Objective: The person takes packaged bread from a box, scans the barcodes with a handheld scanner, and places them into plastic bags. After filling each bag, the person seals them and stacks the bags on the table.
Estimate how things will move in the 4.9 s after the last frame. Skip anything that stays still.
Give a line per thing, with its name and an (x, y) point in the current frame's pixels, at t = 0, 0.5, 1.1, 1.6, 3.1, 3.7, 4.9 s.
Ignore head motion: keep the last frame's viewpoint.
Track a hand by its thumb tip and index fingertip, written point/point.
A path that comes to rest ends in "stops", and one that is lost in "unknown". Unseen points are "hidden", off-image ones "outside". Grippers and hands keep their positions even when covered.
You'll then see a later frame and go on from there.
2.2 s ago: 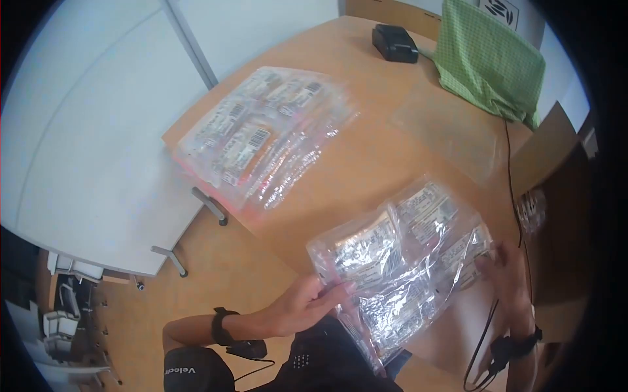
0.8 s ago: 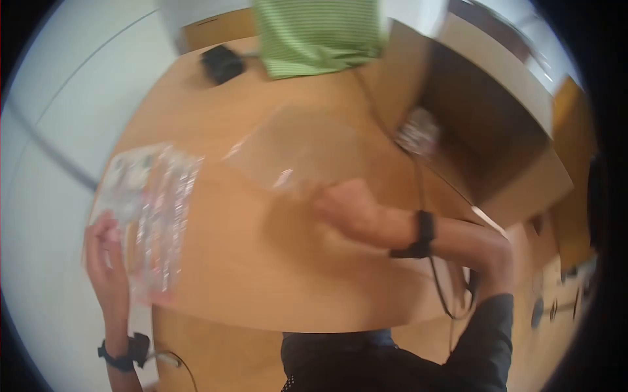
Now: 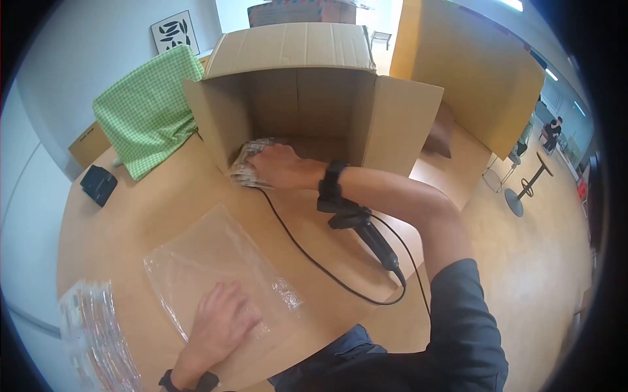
clear plastic bag: (221, 274) (218, 286) (218, 286) (218, 286) (205, 288) (238, 295) (229, 291)
packaged bread slice: (255, 157) (265, 233) (274, 241) (242, 276) outside (268, 354) (182, 270)
black handheld barcode scanner: (365, 232) (365, 232) (321, 247) (371, 219) (368, 224) stops
left hand: (258, 324)/(242, 288) (245, 240)/(254, 227) (261, 252)/(269, 239) (211, 276)/(230, 270) (210, 336)/(210, 330) (226, 337)/(230, 331) (256, 367)/(257, 346)
right hand: (262, 184)/(259, 162) (356, 236)/(363, 198) (331, 273)/(318, 217) (363, 234)/(367, 197) outside (286, 343)/(265, 336) (259, 371)/(250, 365)

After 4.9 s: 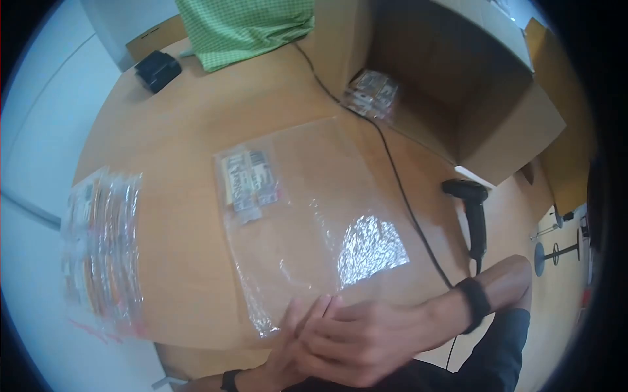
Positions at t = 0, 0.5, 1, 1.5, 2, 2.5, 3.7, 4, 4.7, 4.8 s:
packaged bread slice: (373, 90) (372, 89) (373, 204) (376, 209) (344, 211) (463, 247) (316, 155) stops
black handheld barcode scanner: (472, 209) (472, 209) (472, 209) (432, 228) (468, 199) (476, 209) stops
left hand: (296, 323)/(312, 301) (349, 369)/(343, 308) (364, 197)/(367, 191) (375, 206)/(373, 201) (333, 195)/(347, 201) (350, 306)/(355, 264) (337, 342)/(333, 314) (333, 343)/(331, 315) (369, 323)/(375, 287) (363, 326)/(367, 290)
right hand: (328, 341)/(321, 332) (396, 116)/(392, 101) (472, 224)/(487, 185) (435, 262)/(449, 193) (464, 209)/(477, 174) (448, 273)/(458, 235) (345, 288)/(337, 262) (371, 300)/(371, 286) (366, 105)/(363, 82) (370, 114)/(364, 93)

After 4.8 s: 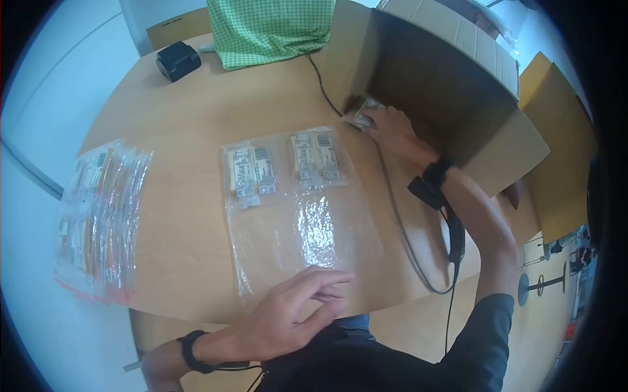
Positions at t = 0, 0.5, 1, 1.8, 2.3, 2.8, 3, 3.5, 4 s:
packaged bread slice: (366, 113) (358, 203) (349, 206) (346, 204) (360, 248) (344, 331) (322, 296) (278, 240) (270, 238)
black handheld barcode scanner: (454, 227) (454, 227) (456, 204) (441, 213) (447, 220) stops
left hand: (338, 302)/(344, 273) (351, 183)/(362, 187) (349, 182)/(357, 190) (339, 176)/(352, 189) (349, 230)/(356, 229) (290, 266)/(289, 258) (286, 263)/(286, 256) (288, 272)/(292, 260) (296, 296)/(298, 247)
right hand: (366, 128)/(364, 109) (383, 262)/(376, 229) (448, 228)/(456, 189) (435, 226)/(448, 192) (376, 268)/(377, 233) (366, 329)/(360, 325) (344, 309)/(327, 295) (320, 292)/(297, 270) (332, 305)/(332, 288)

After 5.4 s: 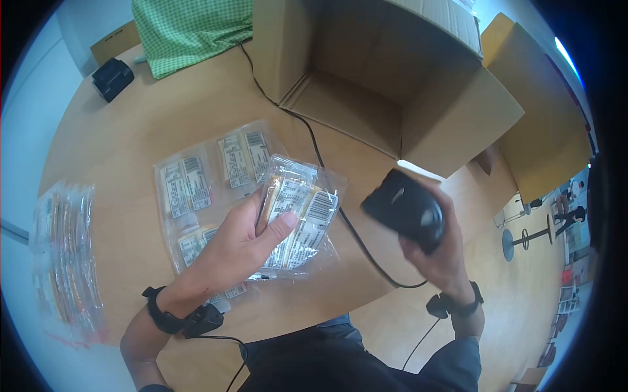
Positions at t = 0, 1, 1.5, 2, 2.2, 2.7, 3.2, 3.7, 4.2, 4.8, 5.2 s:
packaged bread slice: (297, 220) (290, 210) (359, 204) (381, 221) (389, 215) (395, 243) (319, 306) (307, 281) (310, 287) (322, 268) (312, 265)
black handheld barcode scanner: (405, 209) (406, 194) (406, 206) stops
left hand: (298, 215)/(300, 197) (279, 194)/(289, 192) (310, 245)/(318, 222) (290, 301)/(280, 269) (286, 303)/(275, 274) (265, 272)/(255, 256) (268, 262)/(270, 247) (259, 240)/(272, 242) (260, 248)/(264, 252) (271, 293)/(290, 262) (294, 301)/(309, 271)
right hand: (404, 235)/(417, 180) (403, 210)/(424, 171) (366, 249)/(361, 218) (406, 237)/(393, 217) (406, 241)/(400, 214) (401, 277)/(398, 257) (341, 324)/(335, 341) (320, 307)/(312, 308) (323, 311)/(313, 316) (330, 293)/(334, 292) (327, 298)/(317, 295)

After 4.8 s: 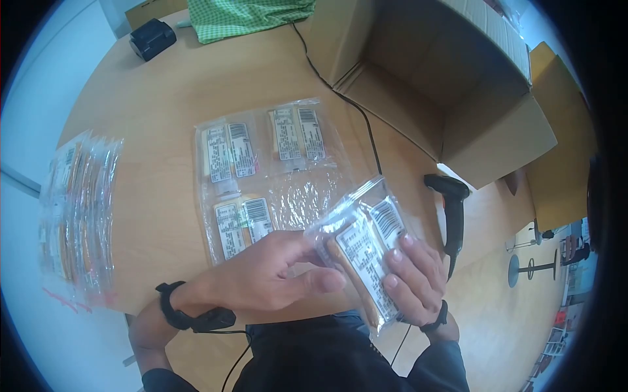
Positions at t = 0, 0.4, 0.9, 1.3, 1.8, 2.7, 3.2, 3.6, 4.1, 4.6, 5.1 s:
packaged bread slice: (365, 255) (357, 251) (345, 250) (340, 233) (324, 241) (280, 219) (365, 222) (351, 217) (416, 238) (351, 337) (329, 212)
black handheld barcode scanner: (452, 204) (452, 204) (452, 204) (452, 204) (452, 204) (455, 198) (412, 244) (445, 193) (455, 198) stops
left hand: (334, 270)/(344, 243) (349, 282)/(360, 254) (339, 239)/(343, 218) (328, 220)/(331, 199) (308, 212)/(312, 203) (271, 180)/(274, 173) (375, 187)/(358, 185) (334, 181)/(337, 179) (389, 232)/(384, 213) (321, 258)/(321, 251) (319, 264)/(320, 256)
right hand: (372, 280)/(383, 277) (366, 284)/(364, 280) (359, 259)/(363, 215) (359, 235)/(356, 216) (336, 224)/(323, 215) (451, 207)/(462, 185) (406, 276)/(433, 209) (442, 208)/(456, 176) (415, 270)/(428, 227) (380, 338)/(369, 334) (339, 290)/(335, 280)

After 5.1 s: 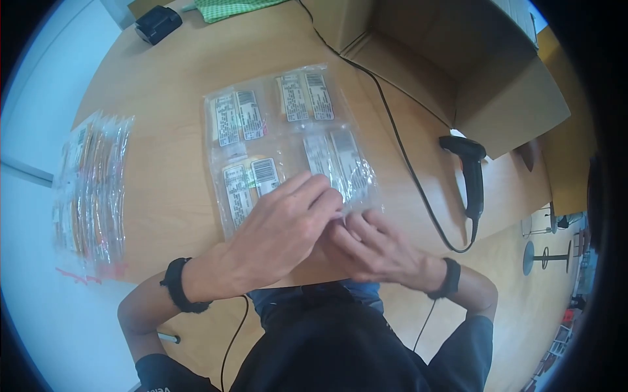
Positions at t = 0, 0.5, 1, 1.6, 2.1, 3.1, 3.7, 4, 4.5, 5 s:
clear plastic bag: (289, 152) (298, 185) (302, 183) (288, 191) (182, 172) (79, 203) (72, 198) stops
packaged bread slice: (237, 118) (237, 118) (237, 118) (258, 133) (184, 99) (71, 171) hidden hidden hidden hidden
packaged bread slice: (305, 97) (305, 97) (305, 97) (338, 144) (270, 92) (96, 157) hidden hidden hidden hidden
packaged bread slice: (253, 190) (253, 190) (253, 190) (242, 219) (139, 216) (64, 234) hidden hidden hidden hidden
packaged bread slice: (337, 167) (344, 208) (344, 208) (324, 226) (206, 225) (79, 225) hidden hidden hidden hidden
left hand: (328, 221)/(327, 212) (262, 300)/(265, 278) (240, 267)/(229, 264) (247, 252)/(259, 242) (125, 261)/(142, 249) (56, 258)/(65, 248) (221, 73)/(210, 100) (221, 66)/(217, 92) unknown
right hand: (350, 253)/(345, 241) (376, 276)/(373, 255) (392, 245)/(395, 243) (380, 162)/(373, 140) (249, 62)/(278, 53) (94, 105)/(108, 116) (340, 61)/(325, 69) (359, 67)/(349, 82) (353, 66)/(348, 86) (352, 73)/(349, 81)

